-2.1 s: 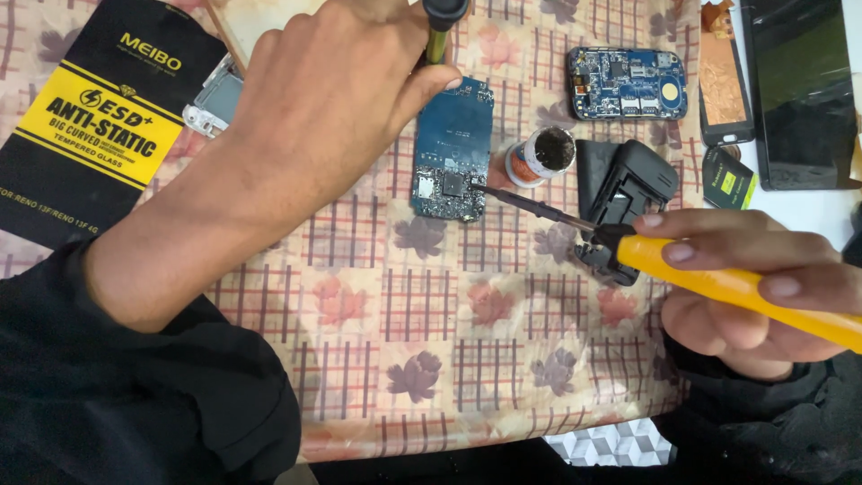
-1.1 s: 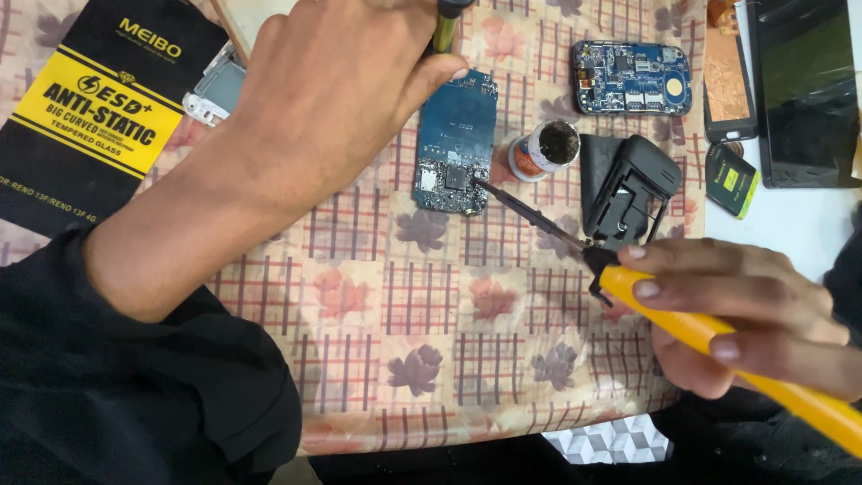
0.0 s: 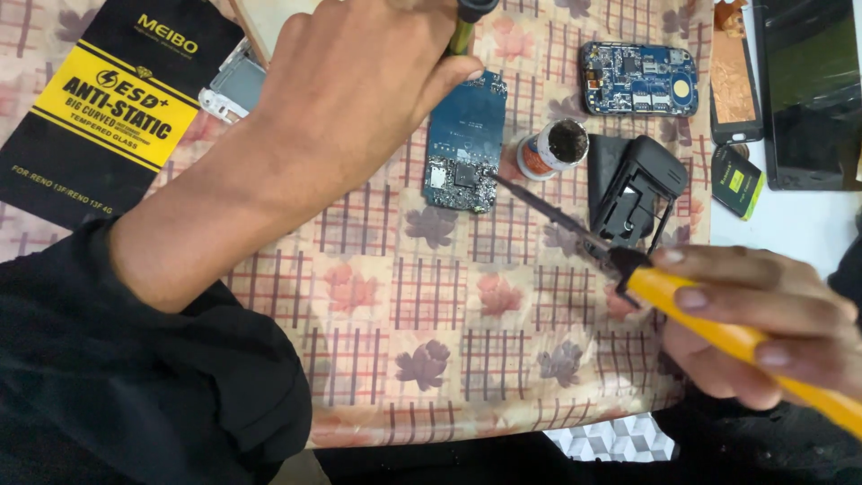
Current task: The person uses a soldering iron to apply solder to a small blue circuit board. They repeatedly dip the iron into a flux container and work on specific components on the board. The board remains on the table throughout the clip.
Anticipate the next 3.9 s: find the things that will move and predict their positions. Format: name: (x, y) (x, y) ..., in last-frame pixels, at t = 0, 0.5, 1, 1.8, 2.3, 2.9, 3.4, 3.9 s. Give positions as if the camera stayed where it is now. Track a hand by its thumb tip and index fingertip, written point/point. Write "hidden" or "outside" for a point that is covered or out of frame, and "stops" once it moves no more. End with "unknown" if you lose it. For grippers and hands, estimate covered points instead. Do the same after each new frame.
yellow soldering iron: (652, 286) (673, 261) (660, 266) (651, 274) (672, 280) (645, 285) (637, 296) (648, 282)
right hand: (746, 404)/(759, 348) (733, 302)/(741, 296) (763, 359)/(770, 305) (762, 371)/(765, 315) (758, 357)/(771, 310) (765, 398)/(759, 336) (709, 396)/(738, 343) (738, 362)/(756, 331)

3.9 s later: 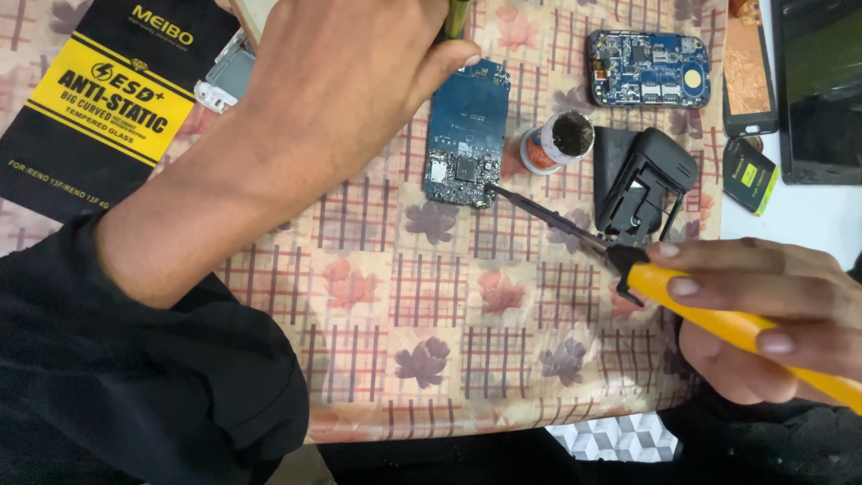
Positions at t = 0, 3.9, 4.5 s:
yellow soldering iron: (652, 282) (647, 281) (622, 306)
right hand: (745, 365)/(763, 333) (755, 377)/(767, 324) (671, 395)/(715, 360)

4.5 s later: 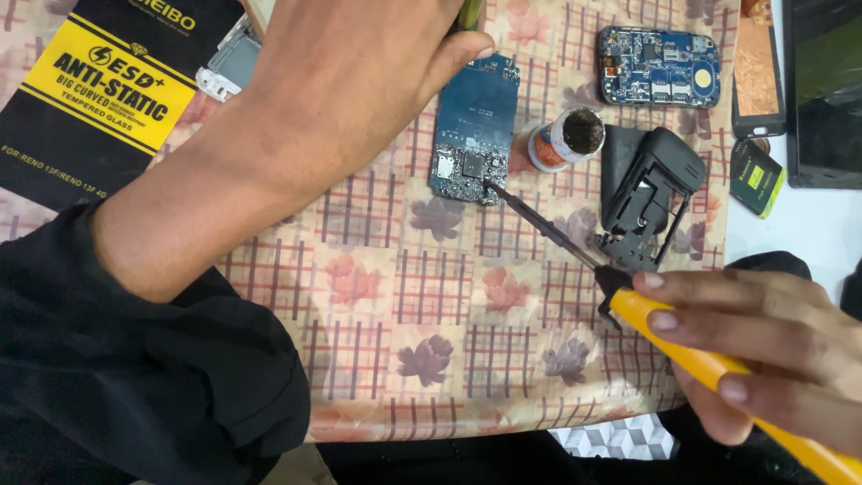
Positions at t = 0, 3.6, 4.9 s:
yellow soldering iron: (632, 309) (597, 349) (683, 278)
right hand: (679, 399)/(727, 367) (646, 401)/(659, 396) (801, 374)/(789, 326)

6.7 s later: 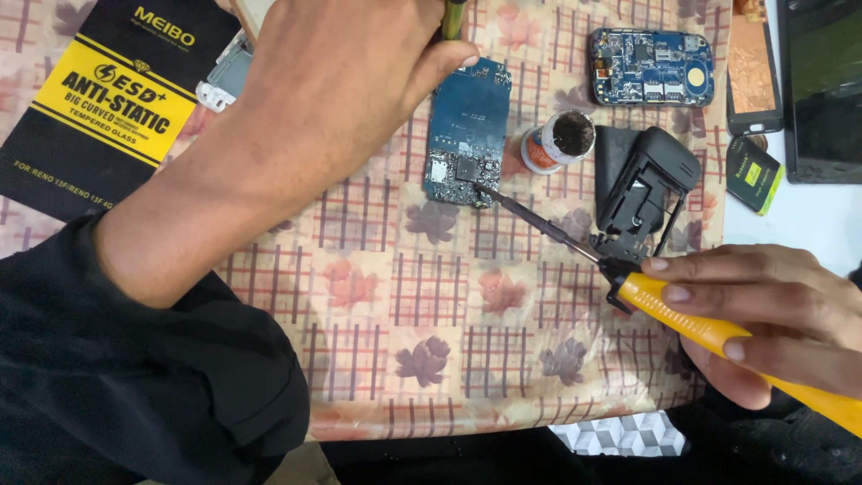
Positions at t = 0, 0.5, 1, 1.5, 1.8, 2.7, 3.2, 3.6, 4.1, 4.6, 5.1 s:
yellow soldering iron: (644, 294) (642, 296) (635, 300) (633, 300) (634, 299) (633, 299) (633, 299) (633, 299) (664, 284) (685, 249) (678, 257)
right hand: (709, 358)/(749, 343) (689, 364)/(734, 346) (708, 417)/(744, 354) (698, 410)/(740, 349) (700, 411)/(739, 350) (684, 379)/(728, 349) (680, 379)/(724, 348) (693, 381)/(733, 353) (796, 417)/(780, 342) (730, 280)/(757, 279) (728, 316)/(789, 321)

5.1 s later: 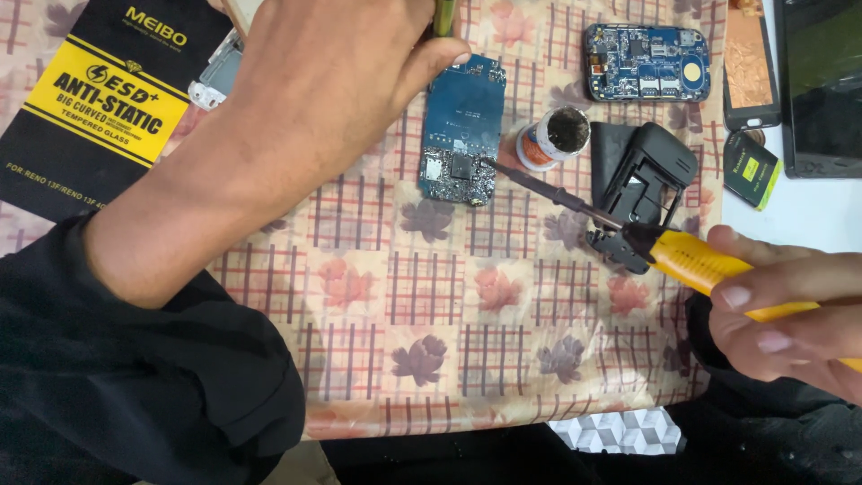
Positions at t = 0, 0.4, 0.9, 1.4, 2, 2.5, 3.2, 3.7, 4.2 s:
yellow soldering iron: (676, 253) (655, 264) (654, 264) (653, 263) (657, 267) (840, 227) (721, 163) (845, 200) (669, 235)
right hand: (727, 312)/(788, 316) (714, 343)/(749, 330) (705, 338)/(743, 325) (708, 338)/(744, 325) (719, 344)/(752, 333) (799, 285)/(821, 266) (822, 217)/(799, 180) (841, 227)/(832, 195) (760, 300)/(793, 244)

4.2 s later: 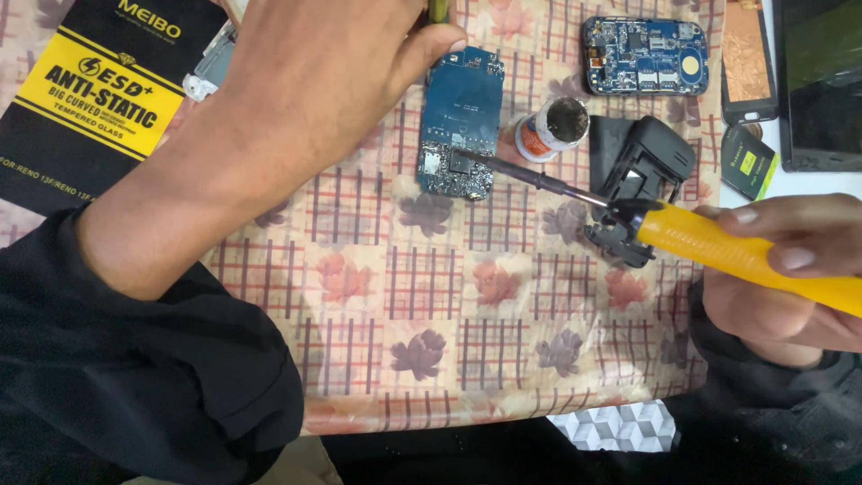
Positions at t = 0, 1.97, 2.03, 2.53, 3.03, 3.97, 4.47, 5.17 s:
yellow soldering iron: (665, 229) (646, 252) (646, 252) (648, 256) (650, 257) (642, 258) (659, 259) (676, 264)
right hand: (756, 294)/(789, 237) (715, 287)/(752, 278) (713, 295)/(749, 280) (711, 275)/(744, 285) (689, 304)/(740, 284) (705, 306)/(745, 290) (746, 329)/(762, 285) (790, 362)/(784, 303)

